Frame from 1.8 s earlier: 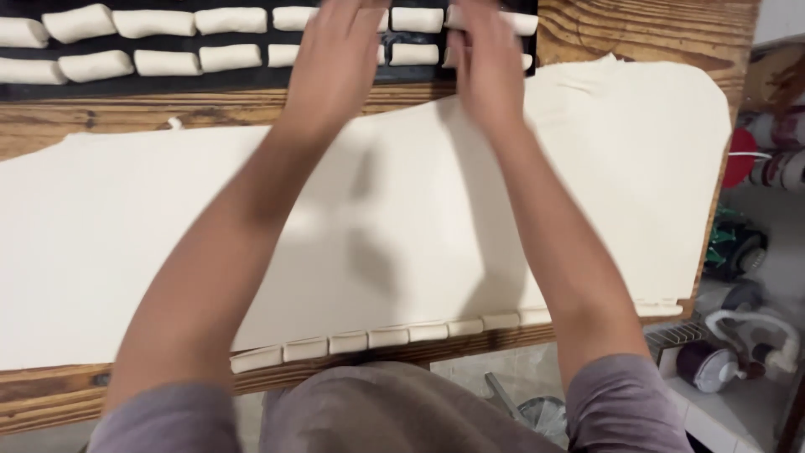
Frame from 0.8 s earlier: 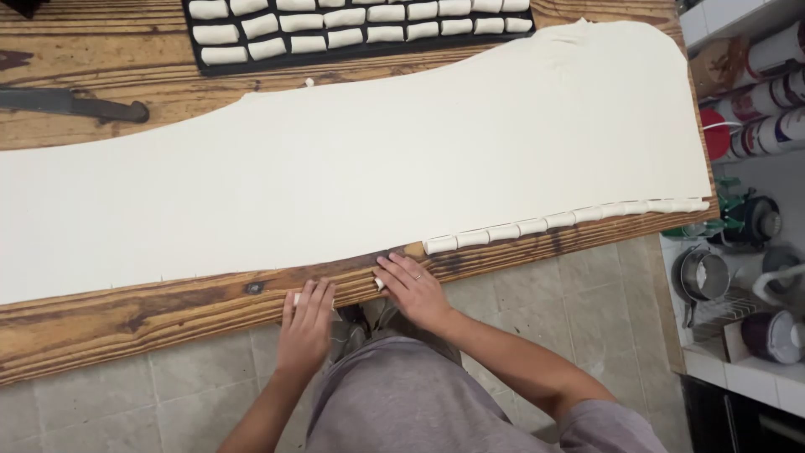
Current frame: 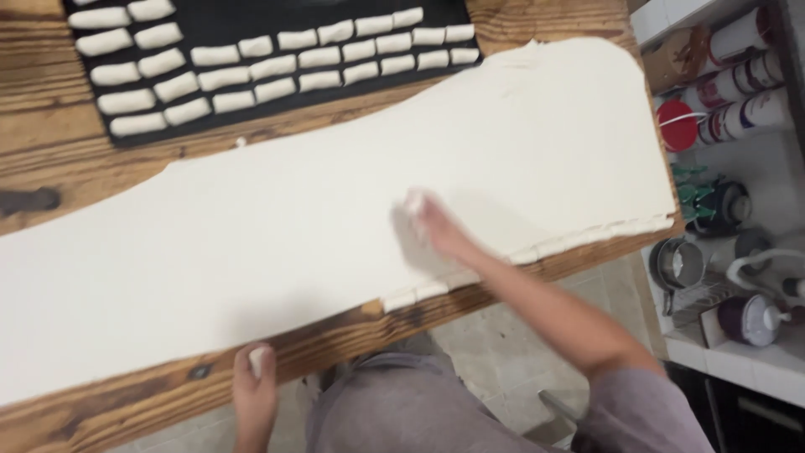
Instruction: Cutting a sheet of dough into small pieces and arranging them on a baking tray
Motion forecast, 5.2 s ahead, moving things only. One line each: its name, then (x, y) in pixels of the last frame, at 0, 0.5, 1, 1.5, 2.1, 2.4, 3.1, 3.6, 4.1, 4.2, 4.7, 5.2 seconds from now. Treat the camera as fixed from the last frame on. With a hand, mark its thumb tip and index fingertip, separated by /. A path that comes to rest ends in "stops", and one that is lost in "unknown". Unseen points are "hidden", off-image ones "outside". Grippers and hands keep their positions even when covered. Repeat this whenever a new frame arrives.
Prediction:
small dough roll: (415, 205) (432, 17) stops
small dough roll: (257, 361) (307, 355) (269, 360) (224, 383) (192, 405) (192, 311) (215, 50) (209, 40) stops
small dough roll: (399, 301) (399, 301) (399, 301) (343, 342) (333, 359) (350, 265) (254, 51) (260, 29) stops
small dough roll: (431, 289) (431, 289) (431, 289) (431, 289) (431, 289) (431, 289) (431, 289) (418, 291) (406, 293) (354, 317) (298, 355) (254, 378)
small dough roll: (463, 279) (463, 279) (463, 279) (463, 279) (463, 279) (463, 279) hidden hidden (454, 276) (406, 290) (324, 339) (338, 346)
left hand: (266, 354)/(267, 351) (316, 339)/(324, 346) (281, 356)/(273, 353) (237, 391)/(232, 376) (219, 411)/(204, 384) (193, 312)/(199, 307) (200, 53)/(214, 45) (184, 212)/(176, 182) (258, 364)/(257, 339) (283, 378)/(278, 348) (283, 374)/(286, 356) (261, 385)/(257, 369)
right hand: (415, 209)/(412, 207) (442, 17)/(429, 9) (404, 236)/(406, 248) (357, 340)/(333, 341) (322, 372)/(310, 350) (337, 260)/(332, 264) (238, 35)/(232, 27) (363, 248)/(354, 206) (404, 300)/(398, 286) (358, 324)/(351, 311) (335, 349)/(312, 349) (322, 366)/(315, 349)

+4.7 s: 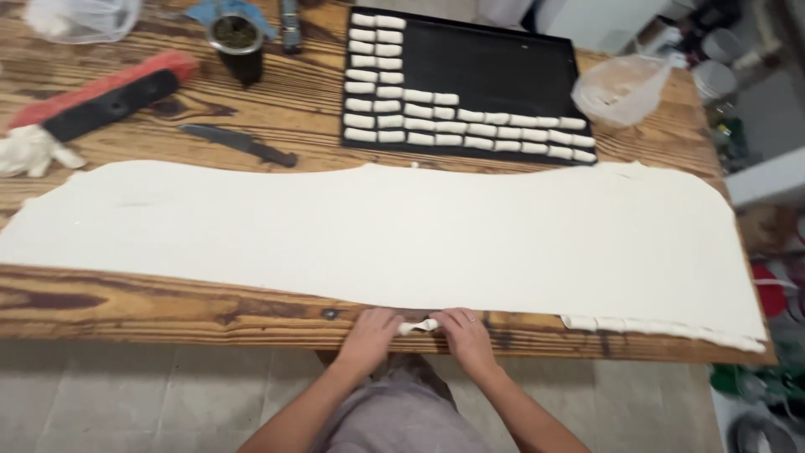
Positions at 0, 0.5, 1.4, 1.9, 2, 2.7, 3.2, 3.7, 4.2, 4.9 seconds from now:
small dough roll: (407, 327) (373, 326) (393, 234) (476, 99) stops
small dough roll: (429, 325) (441, 332) (500, 241) (499, 99) (494, 103) (502, 103) stops
small dough roll: (580, 323) (580, 323) (580, 323) (580, 323) (580, 323) (580, 323) (568, 310) (546, 326) (531, 348) (515, 337)
small dough roll: (611, 325) (611, 325) (611, 325) (611, 325) (611, 325) (611, 325) (601, 314) (562, 328) (587, 351) (595, 322)
left hand: (394, 335)/(402, 320) (381, 333)/(386, 315) (395, 244)/(397, 241) (461, 101)/(475, 97) (461, 106)/(471, 102) (438, 258)/(443, 246) (479, 325)/(484, 315) (546, 335)/(545, 317) (535, 348)/(538, 331) (509, 336)/(516, 326)
right hand: (445, 327)/(431, 317) (434, 335)/(434, 317) (501, 242)/(493, 236) (501, 103)/(500, 93) (495, 106)/(495, 96) (495, 303)/(488, 291) (566, 326)/(572, 303) (565, 332)/(558, 316) (585, 352)/(581, 334) (595, 321)/(587, 310)

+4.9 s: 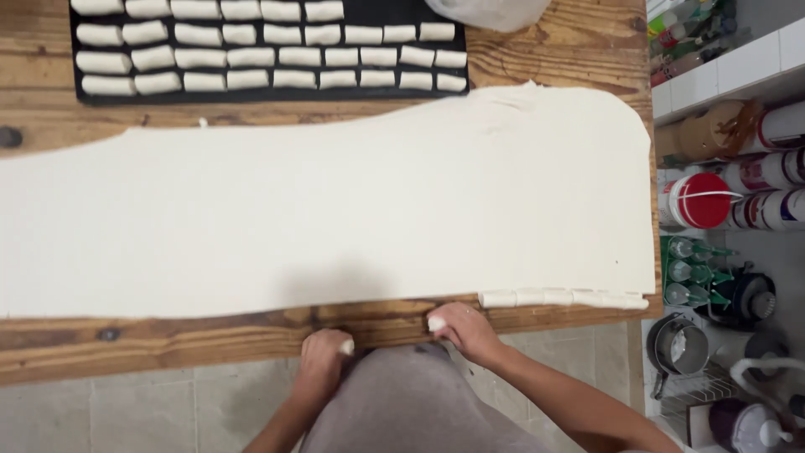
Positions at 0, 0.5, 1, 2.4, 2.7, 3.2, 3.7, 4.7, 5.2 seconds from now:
small dough roll: (346, 346) (372, 11) hidden hidden hidden (368, 18) stops
small dough roll: (436, 323) (401, 8) hidden hidden hidden (408, 18) stops
small dough roll: (498, 299) (498, 299) (498, 299) (448, 345) (448, 348) (449, 86) (436, 20) (446, 21) (446, 21)
small dough roll: (530, 297) (530, 297) (530, 297) (530, 297) (530, 297) (530, 297) (530, 297) (487, 317) (462, 321)
small dough roll: (557, 297) (557, 297) (557, 297) (557, 297) (557, 297) (557, 297) (557, 297) (519, 304) (475, 306)
left hand: (337, 347)/(348, 333) (365, 37)/(373, 12) unknown
right hand: (433, 325)/(427, 311) (415, 30)/(404, 11) (433, 50)/(427, 30) (443, 353)/(440, 323) (448, 351)/(443, 327) (450, 92)/(447, 81) (430, 24)/(427, 6) (491, 319)/(483, 311) (478, 320)/(472, 308)

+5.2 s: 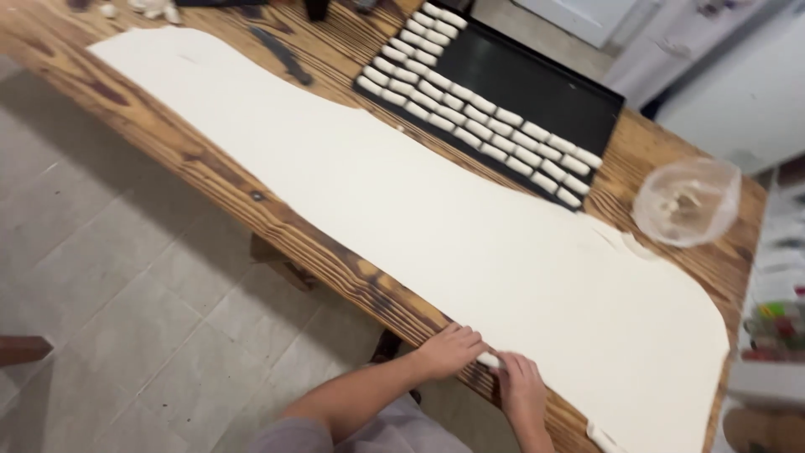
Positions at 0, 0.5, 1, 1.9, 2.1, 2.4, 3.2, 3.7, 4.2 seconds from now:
small dough roll: (483, 357) (456, 341) hidden hidden hidden hidden (426, 335) (430, 331) (411, 199)
small dough roll: (497, 364) (497, 379) (495, 378) (491, 376) (490, 376) (490, 376) (496, 387) (487, 378) (503, 249)
left hand: (470, 352)/(484, 349) (460, 352)/(468, 341) (478, 325)/(490, 298) (463, 338)/(471, 308) (463, 338)/(471, 308) (463, 339)/(471, 308) (439, 360)/(450, 324) (438, 354)/(451, 329) (409, 218)/(411, 207)
right hand: (496, 368)/(498, 352) (491, 363)/(493, 352) (489, 357)/(500, 328) (490, 375)/(499, 348) (490, 374)/(499, 349) (489, 374)/(499, 348) (489, 379)/(503, 353) (489, 392)/(492, 367) (500, 263)/(509, 257)

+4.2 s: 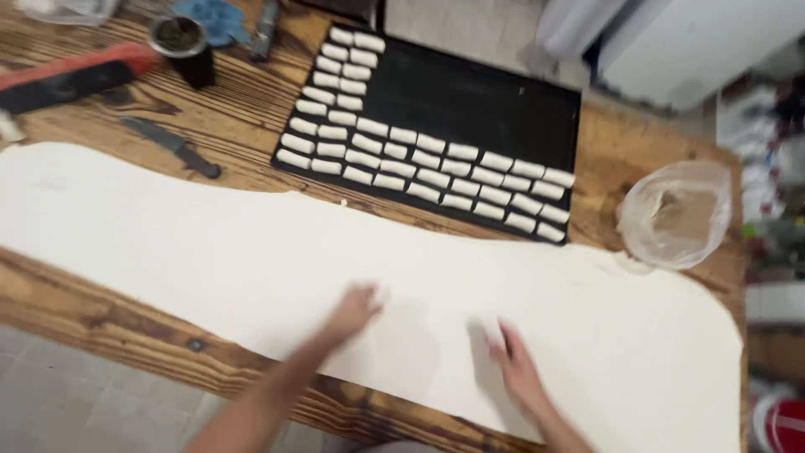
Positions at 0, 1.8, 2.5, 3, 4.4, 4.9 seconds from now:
small dough roll: (377, 297) hidden hidden (375, 112) stops
small dough roll: (494, 335) hidden hidden (405, 119) stops
small dough roll: hidden outside outside hidden (449, 130) (437, 127)
small dough roll: hidden outside outside hidden (473, 139) (468, 136)
left hand: (380, 306)/(379, 287) (376, 388)/(386, 353) outside/(490, 448) outside/(513, 448) (445, 130)/(455, 124) (414, 229)/(420, 228)
right hand: (494, 342)/(500, 325) outside outside outside (472, 135)/(472, 127) (484, 340)/(477, 329)

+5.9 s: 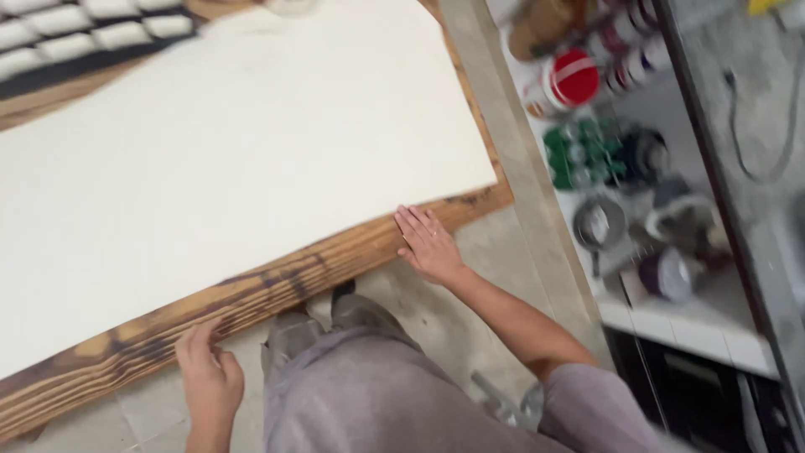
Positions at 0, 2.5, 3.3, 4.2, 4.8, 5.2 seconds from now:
large dough sheet: (163, 189) (163, 189) (163, 189) outside outside outside
left hand: (217, 357)/(217, 320) outside outside outside outside outside
right hand: (397, 248)/(397, 215) (190, 405)/(167, 390) outside outside outside outside

